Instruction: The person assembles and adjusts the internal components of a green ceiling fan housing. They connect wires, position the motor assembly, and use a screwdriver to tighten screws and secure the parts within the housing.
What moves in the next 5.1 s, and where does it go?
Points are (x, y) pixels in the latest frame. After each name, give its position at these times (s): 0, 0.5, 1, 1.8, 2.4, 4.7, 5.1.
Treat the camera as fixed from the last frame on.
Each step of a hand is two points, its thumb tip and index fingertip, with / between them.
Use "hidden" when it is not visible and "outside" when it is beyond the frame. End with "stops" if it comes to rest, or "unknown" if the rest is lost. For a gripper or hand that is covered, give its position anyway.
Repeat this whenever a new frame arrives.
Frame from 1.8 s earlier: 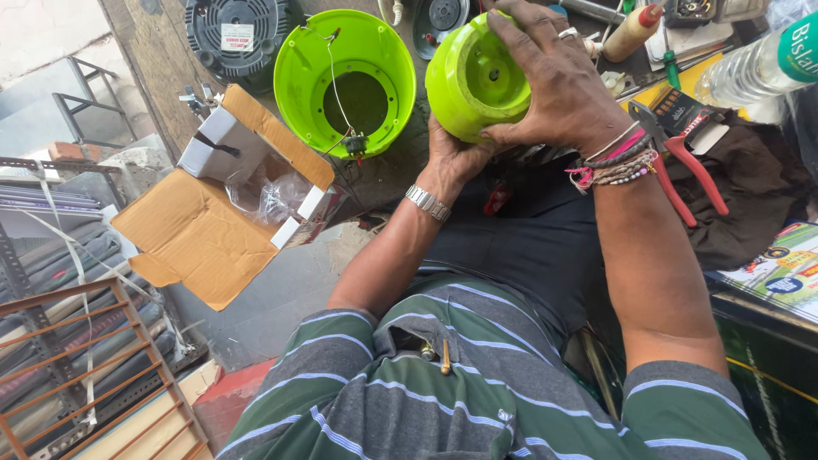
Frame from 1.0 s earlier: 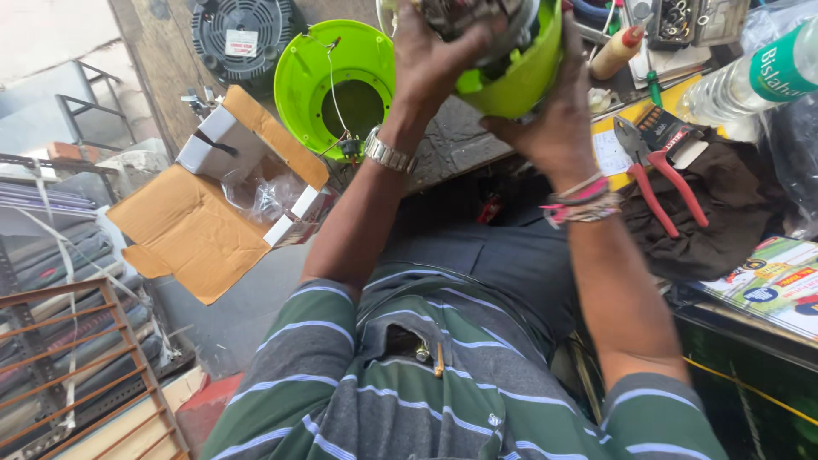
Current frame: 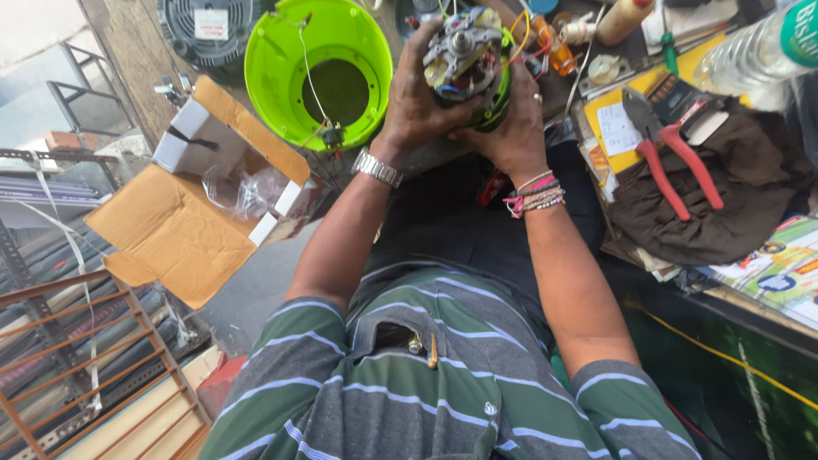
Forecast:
electric motor with wires: (465, 57) (467, 73) (481, 53) (466, 68) (475, 64) (461, 70) (457, 72)
left hand: (479, 104)/(437, 22) (489, 103)/(429, 47) (502, 91)/(448, 18) (470, 55)/(449, 5) (450, 23)/(447, 23) (443, 109)/(413, 74) (442, 105)/(439, 87)
right hand: (452, 138)/(517, 56) (465, 129)/(519, 61) (467, 117)/(537, 53) (535, 48)/(533, 38) (574, 111)/(573, 96) (506, 33)/(494, 35) (504, 34)/(485, 35)

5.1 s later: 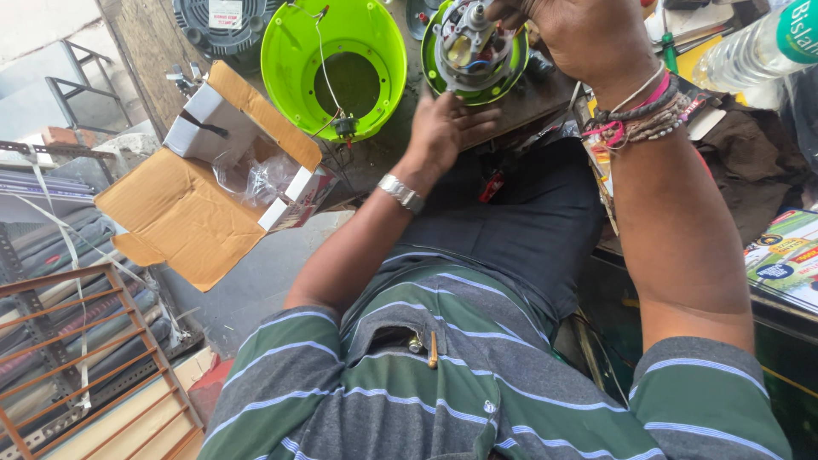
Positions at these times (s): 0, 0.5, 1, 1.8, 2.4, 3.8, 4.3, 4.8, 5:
electric motor with wires: (474, 41) (471, 37) (485, 30) (481, 21) (486, 24) (493, 46) stops
left hand: (452, 88)/(449, 72) (476, 113)/(431, 96) (483, 103)/(437, 34) (478, 96)/(435, 31) (479, 96)/(437, 33) (397, 166)/(383, 126) (382, 118)/(382, 120) (358, 94)/(339, 103) (335, 80)/(319, 95)
right hand: (520, 3)/(502, 5) (521, 8)/outside (513, 31)/outside (465, 75)/outside (478, 76)/outside (523, 138)/(540, 117) (478, 181)/(477, 174) (403, 117)/(417, 102) (395, 124)/(410, 90)

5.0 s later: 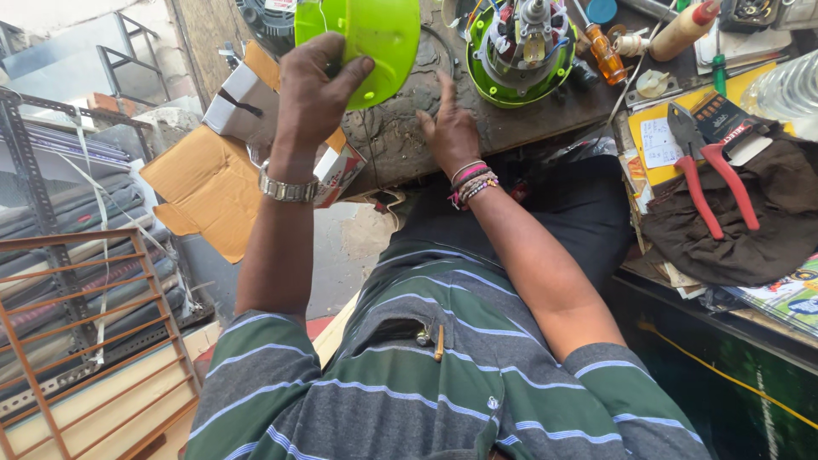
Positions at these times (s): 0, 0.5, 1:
large green housing with switch: (358, 36) (322, 12) (322, 15)
thin gray gasket ring: (414, 69) (421, 70) (523, 45)
left hand: (369, 58)/(351, 72) (334, 24)/(309, 36) (350, 45)/(323, 50)
right hand: (421, 113)/(440, 81) (436, 114)/(436, 108) (545, 78)/(553, 66)

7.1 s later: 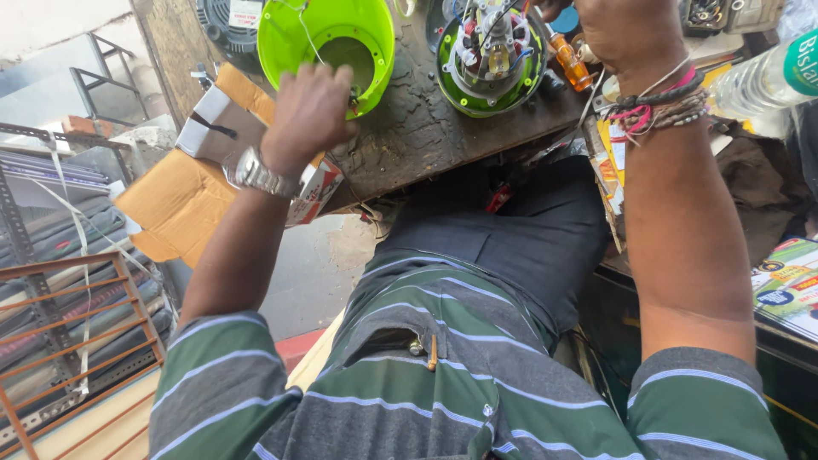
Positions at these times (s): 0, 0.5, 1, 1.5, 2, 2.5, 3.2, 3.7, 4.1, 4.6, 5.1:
large green housing with switch: (326, 49) (338, 21) (423, 22) (515, 23) (519, 23) (513, 34) stops
left hand: (349, 119)/(340, 81) (358, 91)/(353, 60) unknown

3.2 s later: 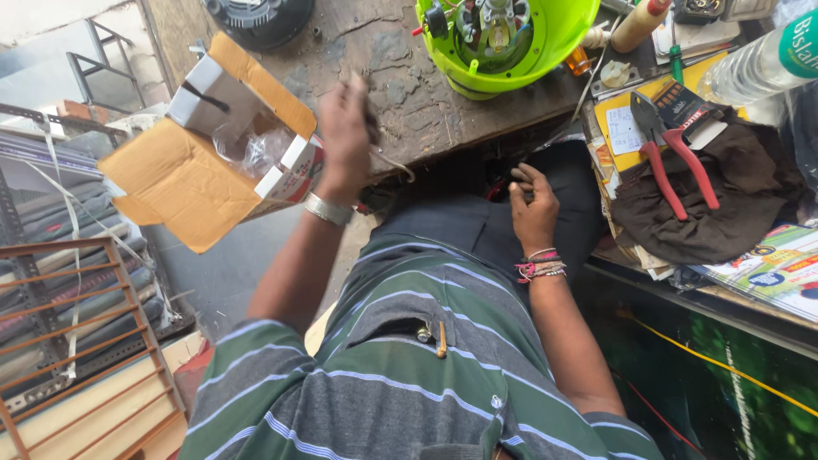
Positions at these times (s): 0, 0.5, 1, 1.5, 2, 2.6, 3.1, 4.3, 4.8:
electric motor with wires: (493, 28) (493, 28) (493, 28) (493, 28) (493, 28) (489, 25) (492, 25) (457, 26) (472, 26)
large green housing with switch: (506, 26) (506, 26) (506, 26) (506, 26) (506, 26) (503, 31) (501, 30) (453, 25) (477, 25)
left hand: (359, 80)/(373, 93) (324, 37)/(322, 40) (359, 85)/(355, 57) (369, 50)/(373, 37) outside outside outside outside outside
right hand: (514, 184)/(521, 166) (509, 202)/(518, 182) (515, 217)/(520, 202) (625, 92)/(643, 72) outside outside outside outside outside

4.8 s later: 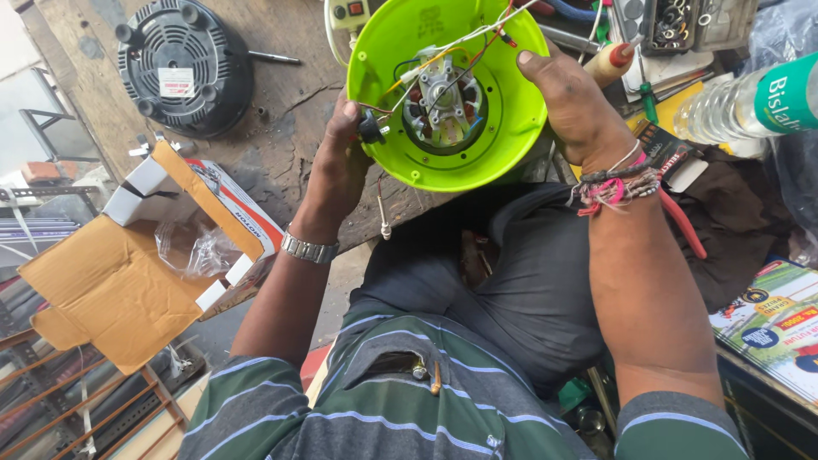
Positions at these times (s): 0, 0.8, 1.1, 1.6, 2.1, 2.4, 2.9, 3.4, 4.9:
electric motor with wires: (442, 100) (466, 114) (461, 111) (460, 112) (463, 108) (456, 100) (449, 85) stops
large green housing with switch: (449, 87) (466, 88) (470, 89) (462, 89) (458, 88) (452, 85) (452, 81) (450, 79) (462, 79)
left hand: (348, 112)/(369, 77) (449, 136)/(482, 60) (430, 151)/(485, 29) (447, 138)/(470, 47) (447, 138)/(474, 40) (446, 131)/(450, 13) (340, 116)/(384, 95) (354, 117)/(375, 79) (349, 107)/(359, 72)
right hand: (525, 57)/(498, 46) (523, 77)/(501, 60) (524, 76)/(500, 55) (525, 72)/(506, 60) (525, 70)/(502, 53) (522, 60)/(497, 50) (525, 36)/(492, 51) (540, 40)/(502, 48) (572, 43)/(542, 51)

